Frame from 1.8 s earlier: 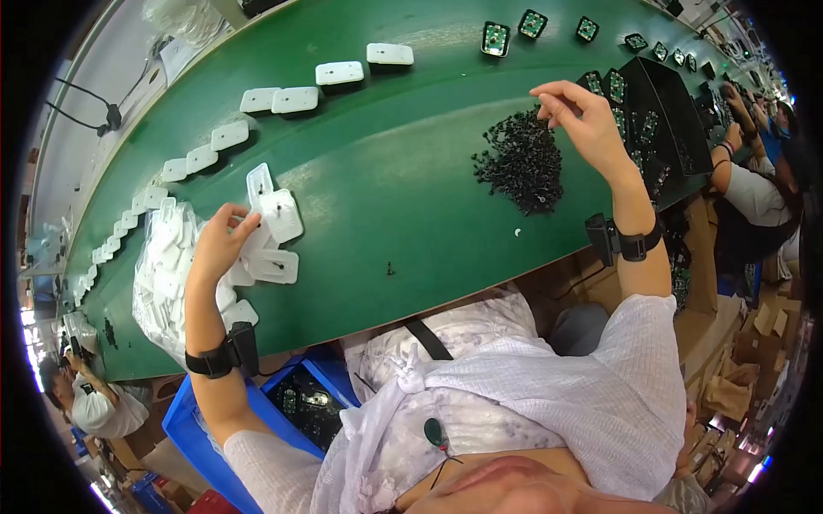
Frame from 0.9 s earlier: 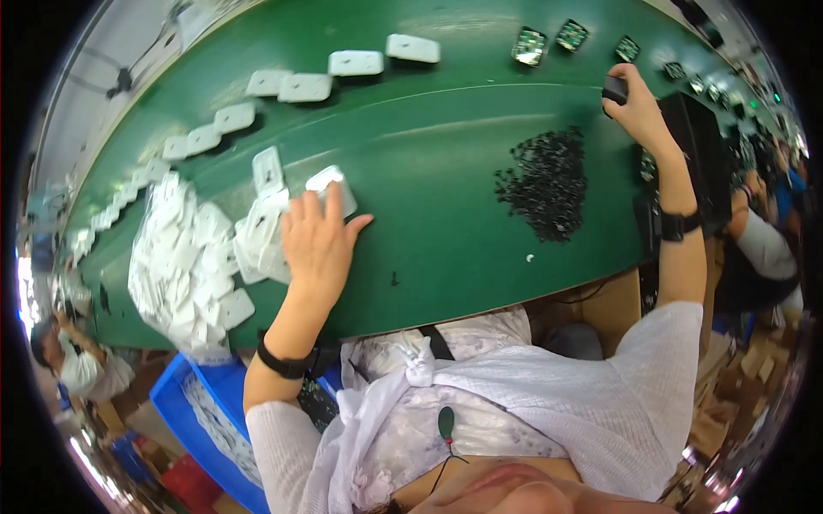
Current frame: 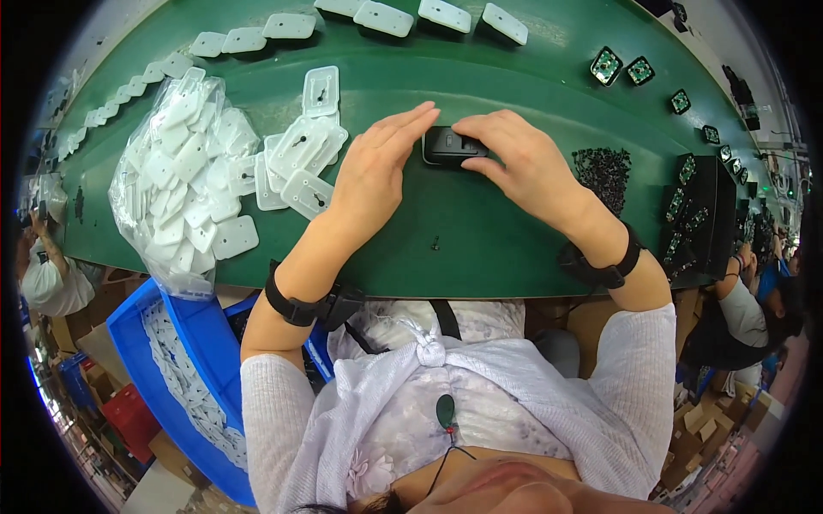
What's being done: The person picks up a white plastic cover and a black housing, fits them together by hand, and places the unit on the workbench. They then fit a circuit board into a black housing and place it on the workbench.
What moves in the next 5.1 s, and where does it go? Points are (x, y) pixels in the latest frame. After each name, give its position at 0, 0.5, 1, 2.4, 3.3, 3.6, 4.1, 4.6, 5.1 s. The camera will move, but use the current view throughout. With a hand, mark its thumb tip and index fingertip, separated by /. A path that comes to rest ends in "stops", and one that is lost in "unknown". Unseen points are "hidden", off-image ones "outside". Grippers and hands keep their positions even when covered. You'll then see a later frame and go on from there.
white plastic cover: (437, 162) hidden hidden (530, 31) (516, 24) stops
black housing: (454, 144) (440, 141) (444, 151) (514, 36) stops
white plastic cover: (320, 91) (320, 91) (320, 91) (320, 91) (341, 84) (397, 69) (440, 137) (459, 148) (470, 135)
black housing: (606, 66) (606, 66) (606, 66) (606, 66) (542, 102) (544, 126) (528, 111) (476, 131) (473, 136)
left hand: (404, 150)/(433, 113) (401, 170)/(439, 133) (417, 173)/(440, 130) (473, 240)/(471, 203) (350, 95)/(322, 82) (364, 91)/(403, 69) (416, 119)/(456, 101) (419, 140)/(453, 105) (432, 155)/(457, 119)
right hand: (472, 162)/(464, 127) (472, 163)/(454, 132) (476, 156)/(461, 126) (528, 28)/(518, 20) (545, 110)/(552, 78) (555, 143)/(555, 108) (537, 132)/(539, 93) (494, 148)/(488, 113) (490, 153)/(480, 116)

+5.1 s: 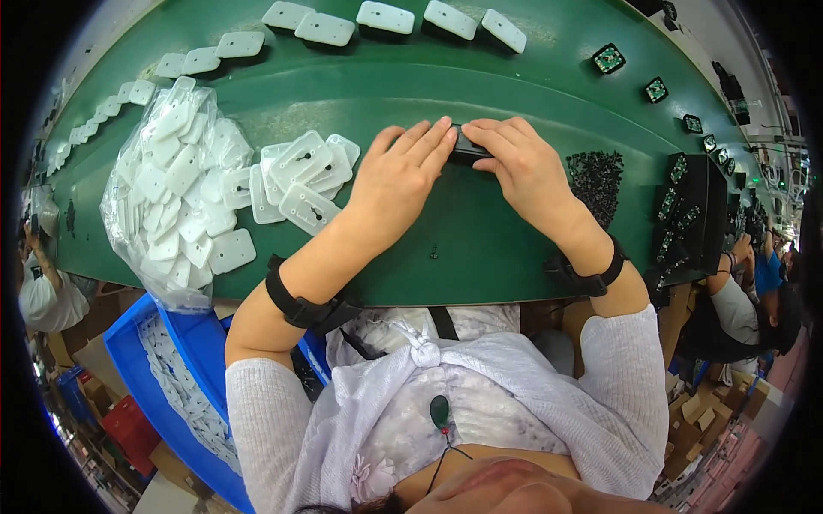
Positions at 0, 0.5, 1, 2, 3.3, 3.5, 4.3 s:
white plastic cover: (464, 144) (475, 132) (556, 55) hidden (506, 36) stops
black housing: (467, 144) (471, 100) (549, 35) hidden (500, 47) stops
white plastic cover: (309, 209) (309, 209) (309, 209) (309, 209) (309, 209) (332, 222) (448, 177)
black housing: (608, 59) (608, 59) (608, 59) (608, 59) (591, 52) (553, 75) (511, 132)
left hand: (426, 164)/(451, 127) (461, 143)/(461, 146) (457, 145)/(461, 142) (551, 165)/(531, 149) (295, 226)/(314, 187) (305, 228)/(312, 202) (428, 186)/(441, 148)
right hand: (484, 160)/(474, 125) (484, 134)/(481, 93) (556, 44)/(558, 26) outside (584, 55)/(592, 36) (551, 67)/(547, 60) (515, 142)/(514, 108)

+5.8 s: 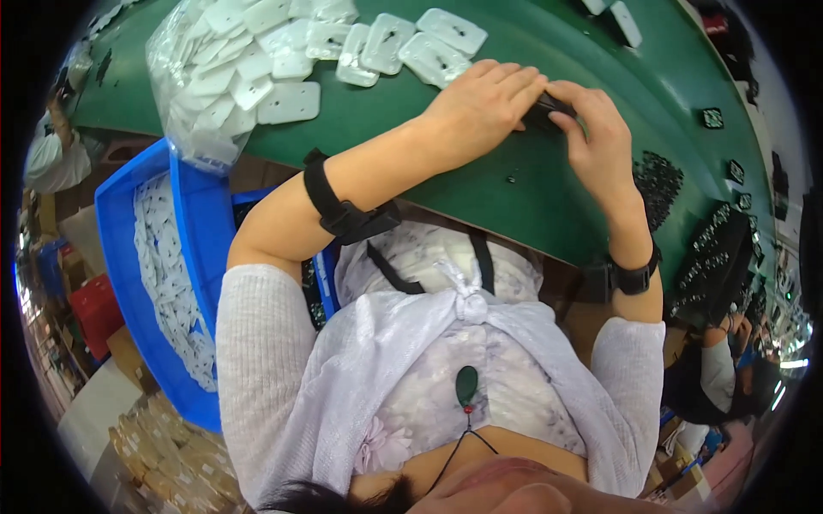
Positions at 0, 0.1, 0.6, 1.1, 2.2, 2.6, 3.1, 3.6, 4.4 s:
white plastic cover: hidden hidden (566, 96) (671, 58) (649, 43) stops
black housing: (548, 111) (555, 105) (562, 69) hidden (641, 53) stops
white plastic cover: (433, 59) (433, 59) (433, 59) (433, 59) (433, 59) (433, 59) (436, 66) (515, 113) (560, 111)
black housing: hidden hidden hidden hidden hidden hidden hidden (672, 300) (669, 158)
left hand: (518, 116)/(541, 80) (525, 114)/(545, 76) (547, 99)/(539, 94) (514, 101)/(519, 77) outside (489, 7)/outside (404, 76)/(454, 42) (483, 124)/(535, 100) (533, 121)/(568, 88)
right hand: (562, 110)/(554, 81) (563, 101)/(557, 74) (569, 102)/(572, 64) (678, 60)/(669, 59) (380, 150)/(364, 159) (386, 195)/(378, 161) (700, 219)/(711, 221) (665, 297)/(687, 296) (693, 160)/(672, 137)

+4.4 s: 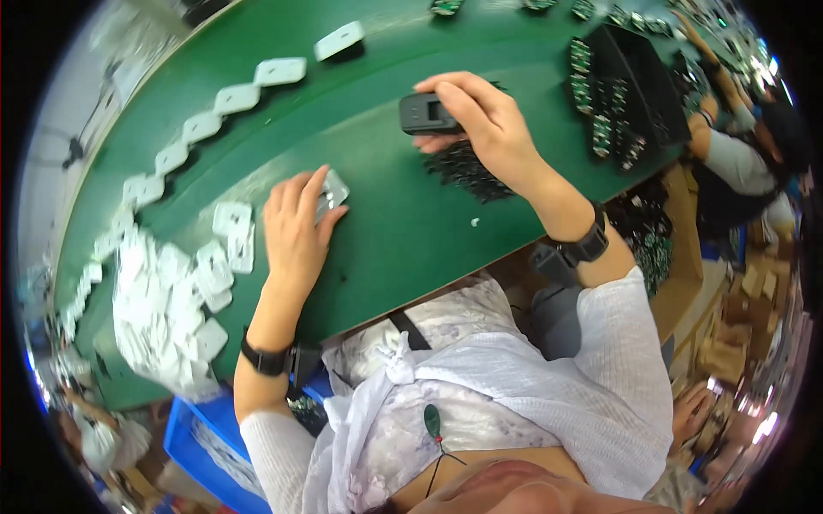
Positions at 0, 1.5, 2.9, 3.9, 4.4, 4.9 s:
white plastic cover: (331, 193) hidden hidden hidden (322, 176) (371, 27)
black housing: (431, 113) (333, 196) (336, 201) (334, 195) (307, 164) (333, 100)
left hand: (337, 208)/(323, 166) (308, 241)/(312, 195) (298, 240)/(314, 200) (313, 243)/(315, 201) (317, 196)/(326, 187) (232, 236)/(230, 196)
right hand: (446, 87)/(419, 90) (354, 194)/(316, 182) (357, 200)/(319, 187) (358, 191)/(319, 186) (319, 173)/(310, 142) (373, 14)/(389, 9)

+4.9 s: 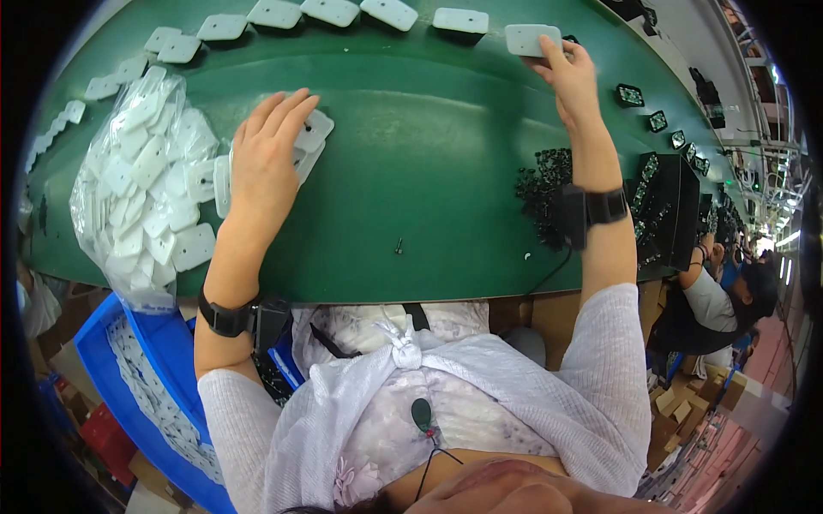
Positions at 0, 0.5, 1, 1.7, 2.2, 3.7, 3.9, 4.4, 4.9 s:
white plastic cover: (531, 40) (486, 34) (471, 33) stops
black housing: (458, 75) (477, 49) (467, 49) stops
white plastic cover: (314, 128) (304, 126) (304, 116) (399, 156) (378, 164) (431, 145) (531, 73) (526, 60) (523, 56)
black housing: hidden hidden (630, 189) (497, 138) (417, 153) (426, 118) (468, 100) (522, 81) (519, 82)
black housing: (558, 47) (558, 47) (558, 47) (558, 47) (558, 47) (558, 47) (558, 47) (558, 47) (533, 35)
left hand: (280, 141)/(308, 98) (268, 139)/(297, 96) (271, 137)/(310, 78) (366, 175)/(399, 125) (355, 163)/(381, 125) (398, 183)/(387, 148) (336, 179)/(322, 138) (321, 178)/(315, 143) (309, 178)/(300, 137)
right hand: (543, 33)/(547, 35) (493, 26)/(516, 41) (628, 197)/(653, 202) (503, 157)/(514, 121) (438, 171)/(427, 132) (444, 142)/(447, 96) (541, 73)/(544, 62) (530, 58)/(543, 79) (541, 4)/(553, 23)

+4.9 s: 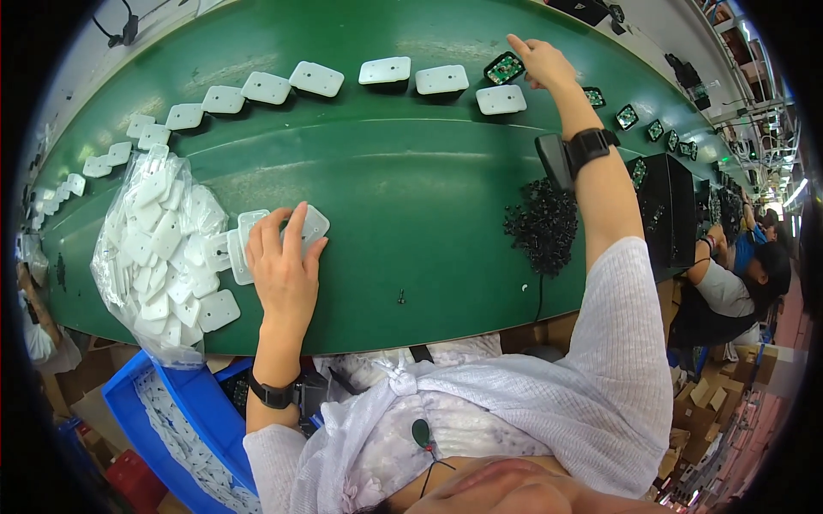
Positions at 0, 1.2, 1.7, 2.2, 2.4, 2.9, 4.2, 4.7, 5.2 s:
white plastic cover: (385, 71) (385, 71) (367, 72) (371, 82) (374, 74) (376, 75) (343, 66) (336, 64) (336, 64)
black housing: (387, 86) (387, 86) (366, 86) hidden hidden hidden (338, 76) stops
white plastic cover: (441, 80) (441, 80) (441, 80) (441, 80) (441, 80) (441, 80) (441, 80) (441, 80) (402, 79)
white plastic cover: (310, 226) (348, 221) (358, 221) (362, 220) (364, 221) (360, 214) (348, 228) stops
black housing: (504, 68) (445, 229) stops
left hand: (315, 240)/(302, 205) (348, 243)/(349, 211) (360, 245)/(356, 214) (356, 243)/(357, 213) (361, 244)/(361, 216) (360, 239)/(358, 211) (119, 223)/(121, 217) (126, 205)/(121, 175) (335, 233)/(349, 214)
right hand: (507, 33)/(523, 49) (449, 132)/(447, 104) (381, 90)/(377, 58) (386, 64)/(345, 71) (376, 48)/(361, 21) (352, 60)/(360, 36) (353, 71)/(314, 49) (342, 76)/(312, 37) (393, 99)/(382, 67)

